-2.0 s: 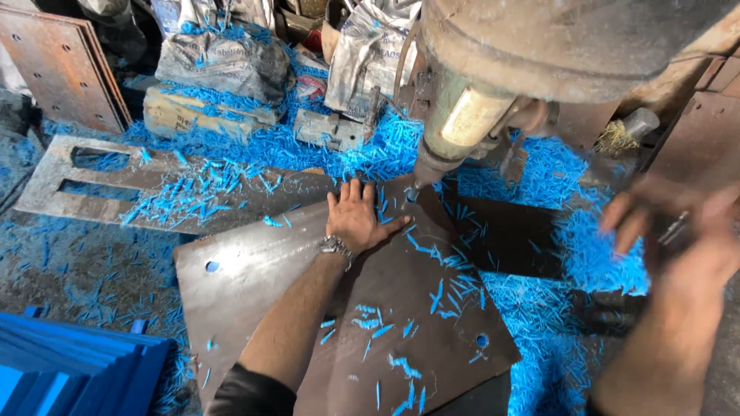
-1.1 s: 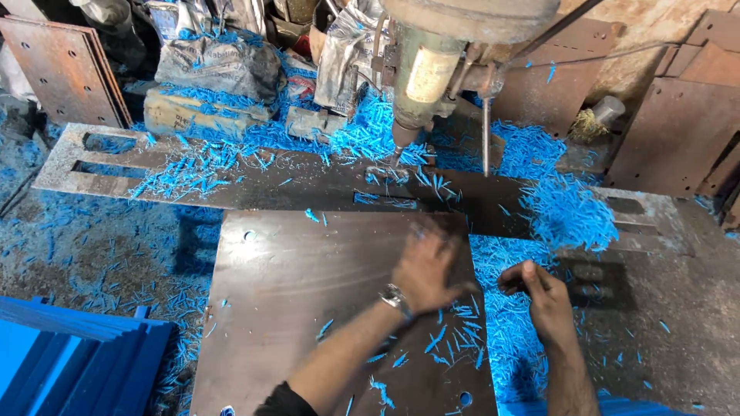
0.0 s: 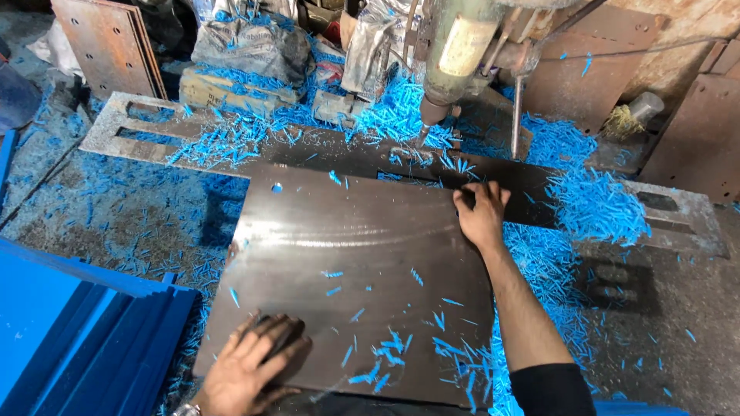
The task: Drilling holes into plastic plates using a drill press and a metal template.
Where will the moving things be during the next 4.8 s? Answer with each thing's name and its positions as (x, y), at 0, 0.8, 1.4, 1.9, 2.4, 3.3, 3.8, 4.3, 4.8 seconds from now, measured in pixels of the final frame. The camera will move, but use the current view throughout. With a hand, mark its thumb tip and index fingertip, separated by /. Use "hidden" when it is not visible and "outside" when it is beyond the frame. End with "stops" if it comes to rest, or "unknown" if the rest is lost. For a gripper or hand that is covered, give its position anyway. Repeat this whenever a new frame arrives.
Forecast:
brown metal template with corner holes: (356, 281) (331, 274) (335, 290) (360, 279) (371, 266) (372, 280) stops
drill press feed lever: (572, 23) (572, 23) (572, 23) (572, 23) (572, 23) (572, 23) (605, 45) (555, 112) (548, 118)
left hand: (300, 394)/(306, 337) (195, 278)/(173, 257) (231, 254)/(235, 248) (259, 234)/(260, 231) (273, 225)/(268, 225) (410, 189)/(384, 144) (422, 183)/(389, 144) stops
right hand: (457, 195)/(466, 191) (450, 315)/(479, 303) (474, 399)/(468, 378) (471, 405)/(493, 363) (484, 382)/(504, 337) (610, 192)/(655, 188) (698, 9)/(690, 56) (580, 175)/(590, 157) (565, 183)/(582, 173)

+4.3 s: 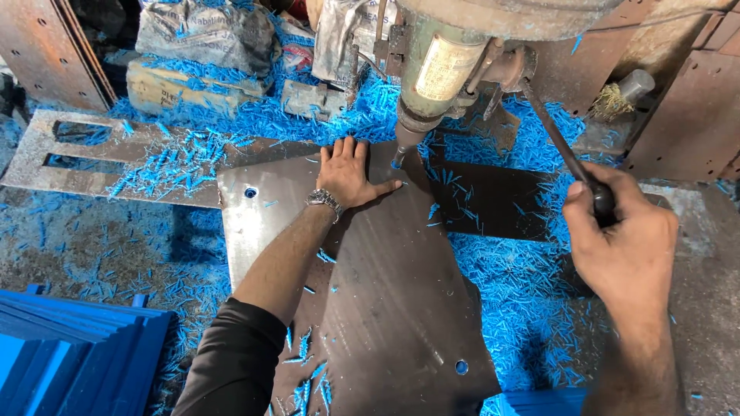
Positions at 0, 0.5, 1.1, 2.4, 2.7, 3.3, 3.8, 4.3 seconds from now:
drill press feed lever: (560, 141) (550, 145) (539, 146) (525, 147) (524, 145) (528, 132) (521, 131) (515, 131)
right hand: (578, 192)/(588, 170) (560, 200)/(577, 185) (545, 208)/(561, 193) (522, 208)/(529, 203) (519, 206)/(527, 201) (513, 173)/(507, 209) (507, 173)/(500, 208) (498, 172)/(488, 199)

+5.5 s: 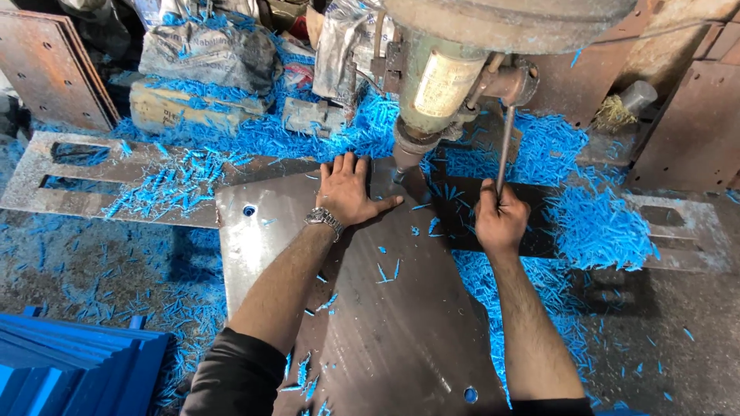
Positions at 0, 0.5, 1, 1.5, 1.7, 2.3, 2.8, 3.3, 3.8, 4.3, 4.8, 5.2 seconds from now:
brown metal template with corner holes: (356, 312) (357, 315) (356, 314) (357, 314) (356, 314) (358, 313) (357, 312) (357, 304) (351, 301) (351, 297) (356, 298) (360, 293)
drill press feed lever: (505, 150) (501, 148) (501, 149) (497, 143) (496, 142) (499, 135) (497, 131) (497, 123) (495, 120) (493, 122) (497, 125) (490, 131)
right hand: (488, 183)/(477, 212) (479, 176)/(470, 205) (476, 189)/(472, 210) (475, 178)/(470, 195) (475, 177)/(470, 195) (480, 162)/(472, 180) (477, 142)/(471, 157) (483, 138)/(475, 154) (476, 132)/(485, 130) (471, 122)/(482, 119) (510, 111)/(497, 99) (488, 90)/(478, 79)

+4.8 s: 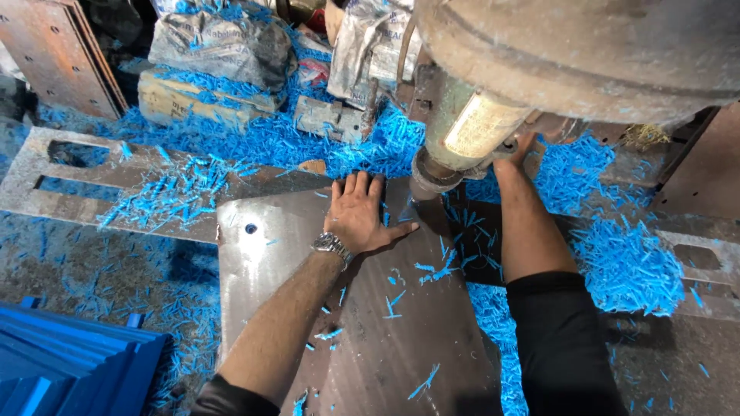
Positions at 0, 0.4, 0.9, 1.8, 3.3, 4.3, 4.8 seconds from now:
brown metal template with corner holes: (360, 330) (362, 325) (348, 343) (354, 390) outside outside outside
drill press feed lever: (518, 139) (510, 147) (515, 157) (582, 84) (582, 84) (582, 84) hidden
left hand: (414, 227)/(379, 179) (415, 228)/(379, 178) (409, 235)/(375, 182) (300, 190)/(275, 181) outside outside (544, 402)/(518, 396)
right hand: (532, 123)/(518, 109) (511, 101)/(500, 88) (529, 157)/(507, 161) outside (532, 380)/(530, 398) outside/(649, 410) unknown

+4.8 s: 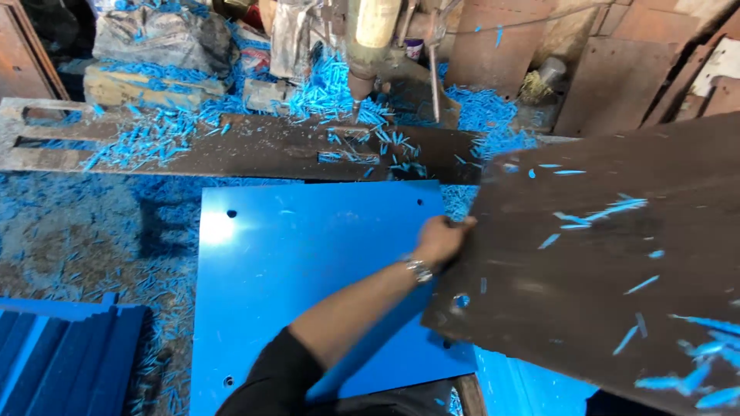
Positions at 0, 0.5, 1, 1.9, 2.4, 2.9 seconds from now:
brown metal template with corner holes: (613, 260) (575, 245) (553, 235) (528, 209) (535, 199) (535, 199)
blue plastic plate: (324, 283) (324, 283) (324, 283) (327, 275) (349, 289) (356, 277)
left hand: (469, 222)/(456, 235) (443, 239)/(438, 229) (198, 262)/(191, 257) (208, 270)/(200, 270) (221, 293)/(202, 285) (230, 302)/(227, 306)

